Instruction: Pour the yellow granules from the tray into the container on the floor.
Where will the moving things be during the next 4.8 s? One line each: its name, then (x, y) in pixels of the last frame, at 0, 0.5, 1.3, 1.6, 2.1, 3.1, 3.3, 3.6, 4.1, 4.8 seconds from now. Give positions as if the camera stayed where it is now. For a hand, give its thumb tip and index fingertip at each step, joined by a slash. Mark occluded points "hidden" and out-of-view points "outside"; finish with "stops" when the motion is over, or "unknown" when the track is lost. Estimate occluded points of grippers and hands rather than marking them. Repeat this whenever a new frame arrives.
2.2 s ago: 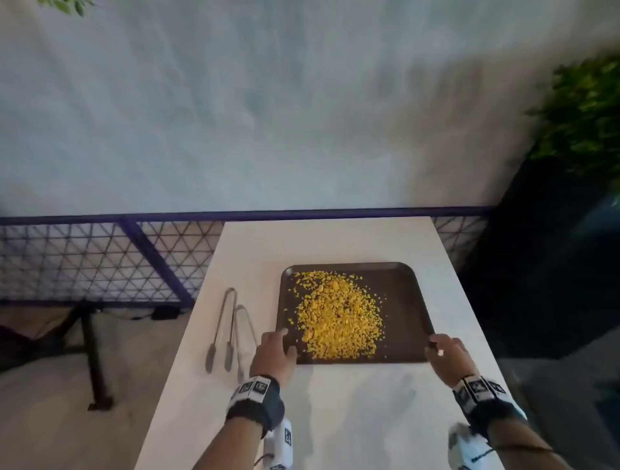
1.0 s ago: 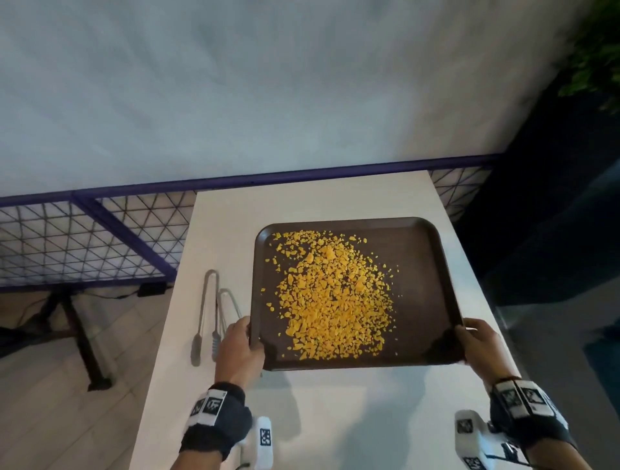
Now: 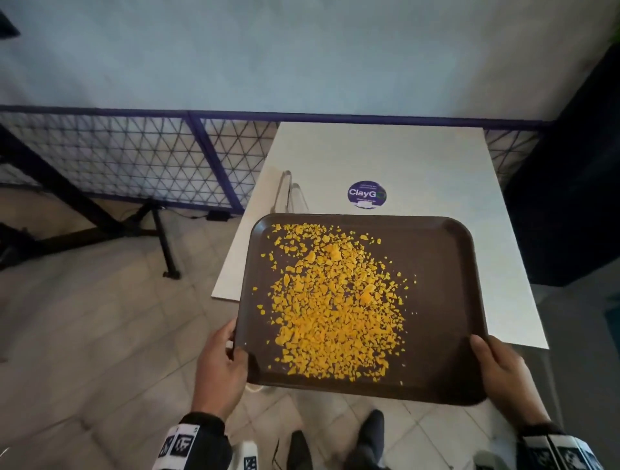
brown plastic tray: (361, 306) (302, 377) (297, 401) (294, 384) (295, 371) (311, 361) stops
pile of yellow granules: (335, 305) (270, 377) (274, 398) (277, 382) (279, 371) (290, 355) (285, 359) (288, 354) stops
left hand: (241, 347)/(244, 319) (180, 421)/(186, 387) (208, 435)/(209, 412) (224, 407)/(226, 389) (233, 386)/(238, 373) (268, 395)/(271, 376) (297, 409)/(302, 390) (285, 403)/(290, 386) (310, 405)/(313, 384) (295, 396)/(294, 372)
right hand: (474, 337)/(467, 352) (403, 423)/(396, 422) (359, 428)/(357, 419) (346, 395)/(345, 397) (343, 381)/(339, 387) (349, 376)/(349, 379) stops

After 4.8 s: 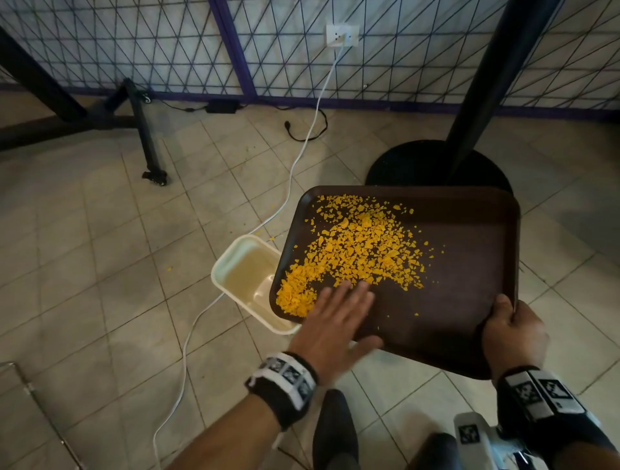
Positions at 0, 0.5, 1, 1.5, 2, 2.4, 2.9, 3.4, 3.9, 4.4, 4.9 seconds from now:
pile of yellow granules: (355, 251) (364, 248) (348, 257) (343, 245) (344, 245) (328, 258) (336, 234) (318, 259) (312, 263) (313, 300) (307, 236)
left hand: (378, 339)/(371, 293) (341, 339)/(335, 302) (449, 334)/(445, 289) (366, 306)/(354, 270) (352, 330)/(340, 290) (455, 318)/(447, 274) (354, 288)/(340, 255) (434, 259)/(418, 224) (440, 263)/(425, 224) (362, 240)/(346, 213) (393, 232)/(383, 203)

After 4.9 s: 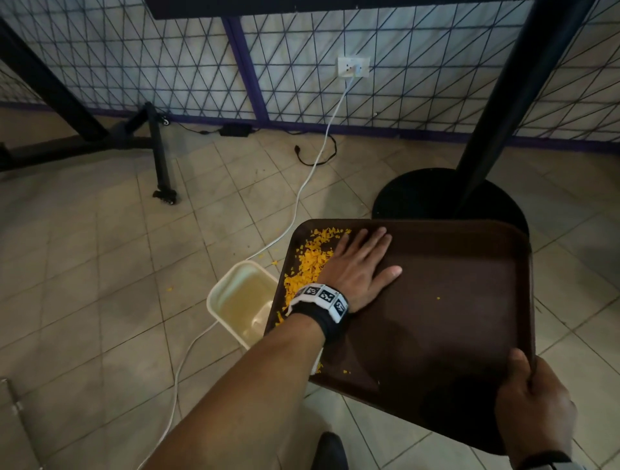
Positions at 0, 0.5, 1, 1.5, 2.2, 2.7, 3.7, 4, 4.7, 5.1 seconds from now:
brown plastic tray: (404, 322) (395, 318) (397, 320) (396, 317) (389, 311) stops
pile of yellow granules: (305, 267) (301, 341) (299, 331) (298, 326) (293, 321) (299, 323) (304, 337) (287, 282) (285, 294) (288, 290)
left hand: (395, 268)/(386, 236) (351, 260)/(340, 231) (323, 263)/(313, 235) (308, 280)/(298, 256) (304, 271)/(291, 246) (305, 291)/(289, 266) (347, 259)/(330, 233) (335, 313)/(322, 280) (361, 297)/(343, 262) (353, 303)/(332, 271)
right hand: (517, 348)/(503, 360) (508, 342)/(497, 351) (507, 341)/(494, 354) (504, 341)/(493, 354) (493, 335)/(482, 347) (491, 331)/(481, 345) (496, 334)/(483, 346) (498, 335)/(485, 346) (499, 336)/(484, 346) (499, 334)/(486, 341)

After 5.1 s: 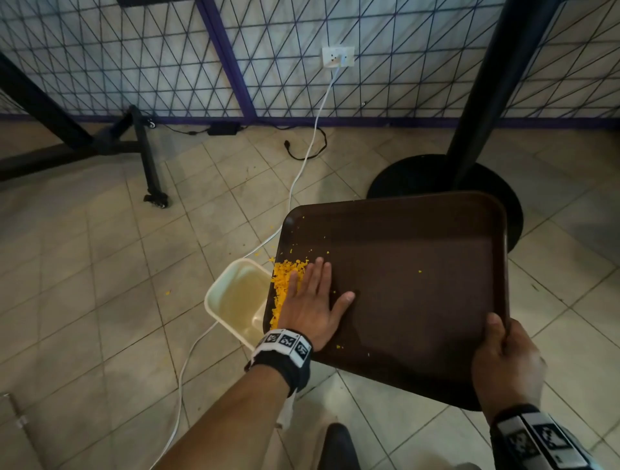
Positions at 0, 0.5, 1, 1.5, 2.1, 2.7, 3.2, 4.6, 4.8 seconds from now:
pile of yellow granules: (285, 284) (296, 302) (301, 320) (305, 322) (297, 326) (301, 315) (311, 303) (277, 308) (306, 339)
left hand: (351, 293)/(328, 263) (422, 313)/(408, 268) (319, 251)/(304, 230) (310, 287)/(294, 265) (306, 271)/(288, 251) (300, 290)/(286, 270) (322, 305)/(304, 277) (325, 317)/(307, 288) (325, 281)/(307, 254)

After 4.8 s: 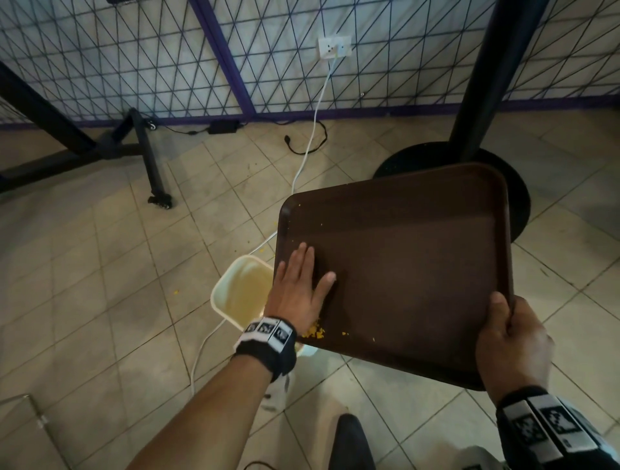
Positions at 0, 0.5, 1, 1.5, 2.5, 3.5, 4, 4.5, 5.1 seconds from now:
pile of yellow granules: (313, 331) (313, 309) (287, 301) (295, 314) (300, 313) (285, 346) (257, 317) (293, 346) (261, 318)
left hand: (329, 274)/(311, 248) (324, 311)/(305, 285) (329, 324)/(309, 293) (372, 375)/(364, 331) (303, 316)/(291, 292) (308, 287)/(294, 265) (319, 313)/(302, 283) (302, 311)/(290, 286) (320, 318)/(304, 290)

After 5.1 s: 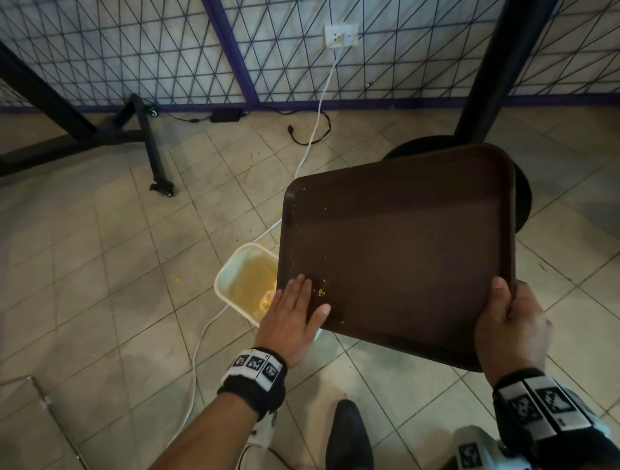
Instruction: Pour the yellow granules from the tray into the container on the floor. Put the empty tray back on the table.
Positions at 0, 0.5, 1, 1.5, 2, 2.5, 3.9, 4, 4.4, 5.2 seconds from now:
brown plastic tray: (395, 253) (394, 253) (397, 252) (396, 249) (401, 246) (395, 246) (415, 255) (413, 255) (406, 282) hidden
pile of yellow granules: (268, 300) (269, 303) (271, 307) (284, 311) (274, 297) (277, 310) stops
left hand: (323, 305)/(308, 278) (329, 314)/(311, 282) (331, 329)/(322, 296) (298, 328)/(291, 301) (309, 319)/(297, 297) (318, 337)/(312, 311) (285, 314)/(270, 292) (281, 297)/(268, 281) (275, 292)/(277, 288) outside/(96, 456)
right hand: (500, 277)/(487, 289) (501, 279)/(489, 291) (505, 278)/(490, 289) (504, 276)/(489, 288) (509, 275)/(493, 289) (503, 274)/(489, 286) (538, 281)/(520, 299) (534, 282)/(517, 302) (518, 303)/(505, 317) unknown

